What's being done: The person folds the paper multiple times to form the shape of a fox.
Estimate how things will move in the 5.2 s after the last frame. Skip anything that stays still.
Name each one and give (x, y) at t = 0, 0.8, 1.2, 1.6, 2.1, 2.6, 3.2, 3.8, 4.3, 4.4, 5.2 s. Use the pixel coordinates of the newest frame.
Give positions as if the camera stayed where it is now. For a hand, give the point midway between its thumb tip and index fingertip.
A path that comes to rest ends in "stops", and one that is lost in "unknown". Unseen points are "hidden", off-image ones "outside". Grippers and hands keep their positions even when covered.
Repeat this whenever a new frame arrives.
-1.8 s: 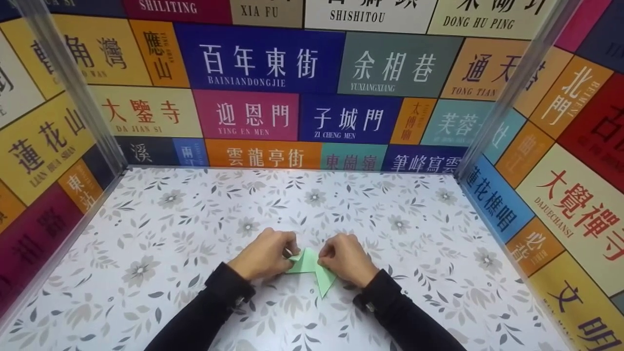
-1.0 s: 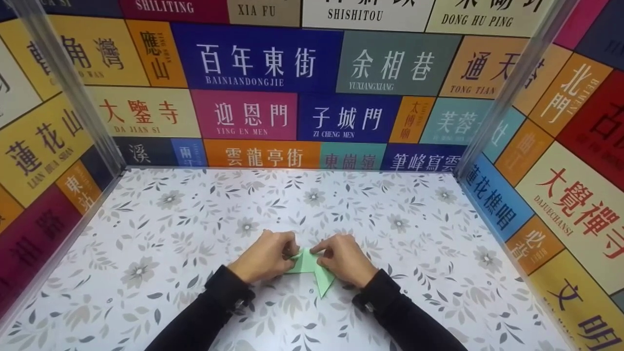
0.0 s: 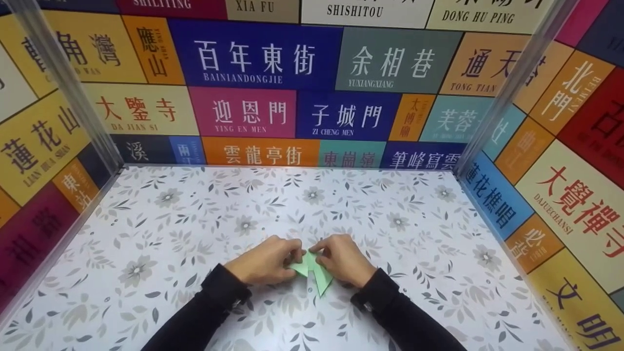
left hand: (302, 264) (306, 261) (306, 259) (308, 259) (309, 259) (311, 261) (312, 260) (304, 246) (310, 239) (309, 239) (303, 248)

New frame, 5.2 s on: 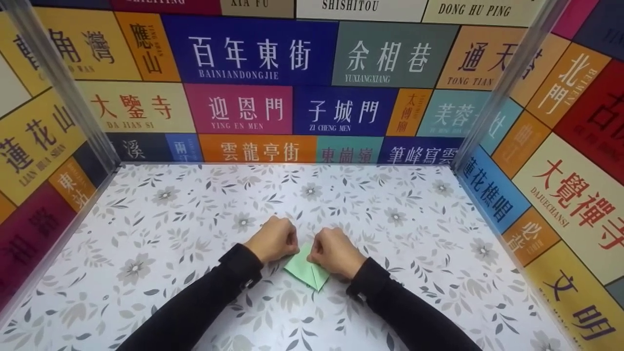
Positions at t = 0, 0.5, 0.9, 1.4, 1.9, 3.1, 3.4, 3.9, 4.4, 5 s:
left hand: (301, 244) (295, 253) (290, 258) (286, 262) (288, 262) (303, 254) (307, 251) (309, 250) (311, 246) (309, 237)
right hand: (319, 253) (318, 253) (318, 253) (318, 252) (318, 252) (323, 250) (324, 251) (324, 254) (324, 254) (327, 241)

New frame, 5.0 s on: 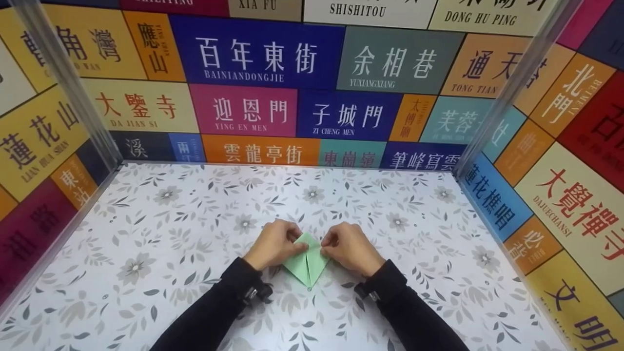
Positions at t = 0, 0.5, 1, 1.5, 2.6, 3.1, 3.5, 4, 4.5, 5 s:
green origami paper: (307, 260) (303, 243) (304, 230) (304, 228) (314, 246) stops
left hand: (311, 240) (307, 225) (305, 220) (307, 222) (315, 255) stops
right hand: (329, 245) (337, 238) (339, 236) (342, 237) (341, 233) (335, 235) (328, 234) (326, 237) (325, 248) (323, 250)

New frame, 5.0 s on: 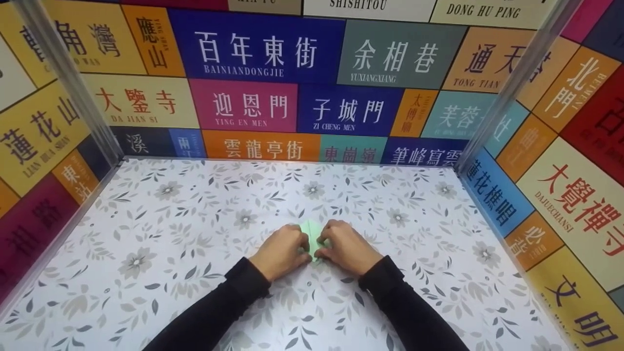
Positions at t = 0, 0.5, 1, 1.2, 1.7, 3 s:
left hand: (314, 249) (301, 239) (289, 232) (286, 233) (285, 234) (269, 216)
right hand: (323, 245) (323, 246) (320, 245) (319, 247) (320, 248) (334, 228)

